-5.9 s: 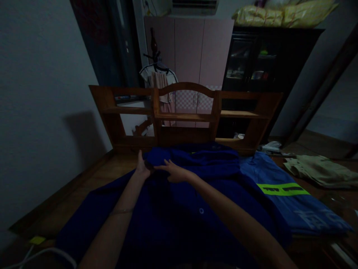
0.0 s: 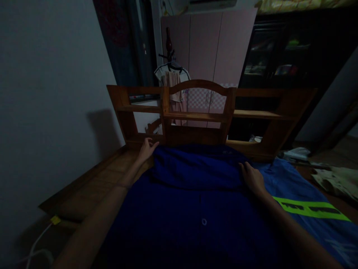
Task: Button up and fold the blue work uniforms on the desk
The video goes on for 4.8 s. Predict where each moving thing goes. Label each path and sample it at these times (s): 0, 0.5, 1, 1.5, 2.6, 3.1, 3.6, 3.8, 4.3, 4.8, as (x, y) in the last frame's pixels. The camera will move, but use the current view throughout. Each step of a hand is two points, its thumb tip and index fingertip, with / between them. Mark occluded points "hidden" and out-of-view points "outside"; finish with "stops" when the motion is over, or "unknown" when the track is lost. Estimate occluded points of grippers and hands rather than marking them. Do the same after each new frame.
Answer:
dark blue work jacket with neon stripes: (199, 205) (198, 208) (199, 212) (200, 208) (203, 213) (203, 235) (200, 189) (199, 172) stops
left hand: (157, 142)/(153, 139) (148, 174)/(148, 174) (142, 177)/(139, 179) (162, 163)/(162, 159) outside/(129, 252) outside unknown
right hand: (238, 165)/(241, 169) (242, 167)/(244, 170) (238, 167)/(242, 172) (240, 164)/(244, 169) outside/(263, 252) unknown

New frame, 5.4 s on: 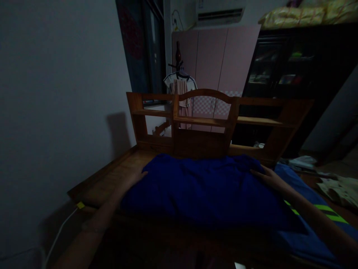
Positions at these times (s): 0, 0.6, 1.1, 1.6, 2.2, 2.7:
dark blue work jacket with neon stripes: (204, 189) (205, 192) (157, 190) (151, 195) (157, 196) (159, 197)
left hand: (146, 161)/(149, 161) (204, 191)/(205, 182) (186, 262)/(190, 250) (151, 249)/(156, 226) (159, 234)/(165, 214) (157, 236)/(164, 217)
right hand: (251, 173)/(249, 164) (236, 155)/(237, 153) (148, 152)/(151, 149) (154, 178)/(153, 166) (163, 169)/(162, 165) (151, 167)/(151, 160)

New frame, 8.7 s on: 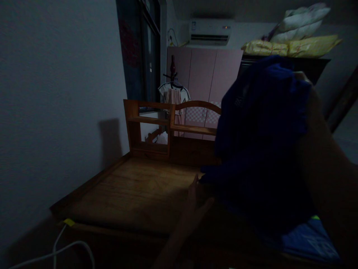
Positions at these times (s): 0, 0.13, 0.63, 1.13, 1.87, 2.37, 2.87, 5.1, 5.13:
dark blue work jacket with neon stripes: (244, 140) (238, 128) (199, 161) (201, 194) (199, 195) (202, 198) (206, 200) (220, 197) (219, 199)
left hand: (212, 200)/(197, 177) (213, 191)/(197, 169) (154, 191)/(160, 178) (172, 241)/(172, 218) (173, 214)/(175, 218) (172, 216)/(172, 221) (173, 213)/(173, 216) (178, 168)/(181, 163) (180, 174)/(181, 168)

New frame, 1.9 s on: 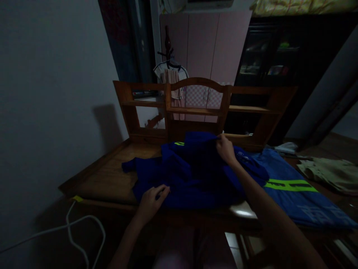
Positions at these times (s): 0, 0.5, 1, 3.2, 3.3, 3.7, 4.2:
dark blue work jacket with neon stripes: (196, 173) (199, 175) (202, 177) (217, 174) (216, 176) (222, 165) (198, 172)
left hand: (169, 190)/(171, 193) (168, 191)/(169, 195) (169, 189)/(170, 192) (175, 149)/(177, 144) (176, 154)/(178, 149) (164, 144)/(164, 146) (156, 132)/(153, 132)

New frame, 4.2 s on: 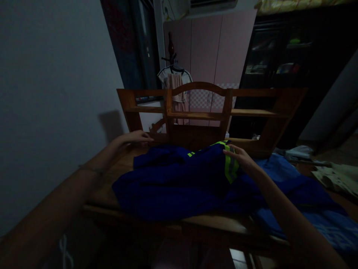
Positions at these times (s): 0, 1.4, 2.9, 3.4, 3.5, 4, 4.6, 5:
left hand: (154, 140)/(151, 140) (216, 160)/(215, 158) (216, 161)/(215, 160) (215, 164)/(214, 161) (216, 163)/(215, 161) (219, 166)/(219, 165) (216, 162)/(215, 162) (214, 159)/(213, 159)
right hand: (226, 153)/(224, 149) (220, 158)/(220, 157) (219, 163)/(219, 160) (218, 163)/(219, 161) (219, 162)/(220, 160) (221, 166)/(220, 165) (219, 163)/(220, 160) (219, 165)/(215, 159)

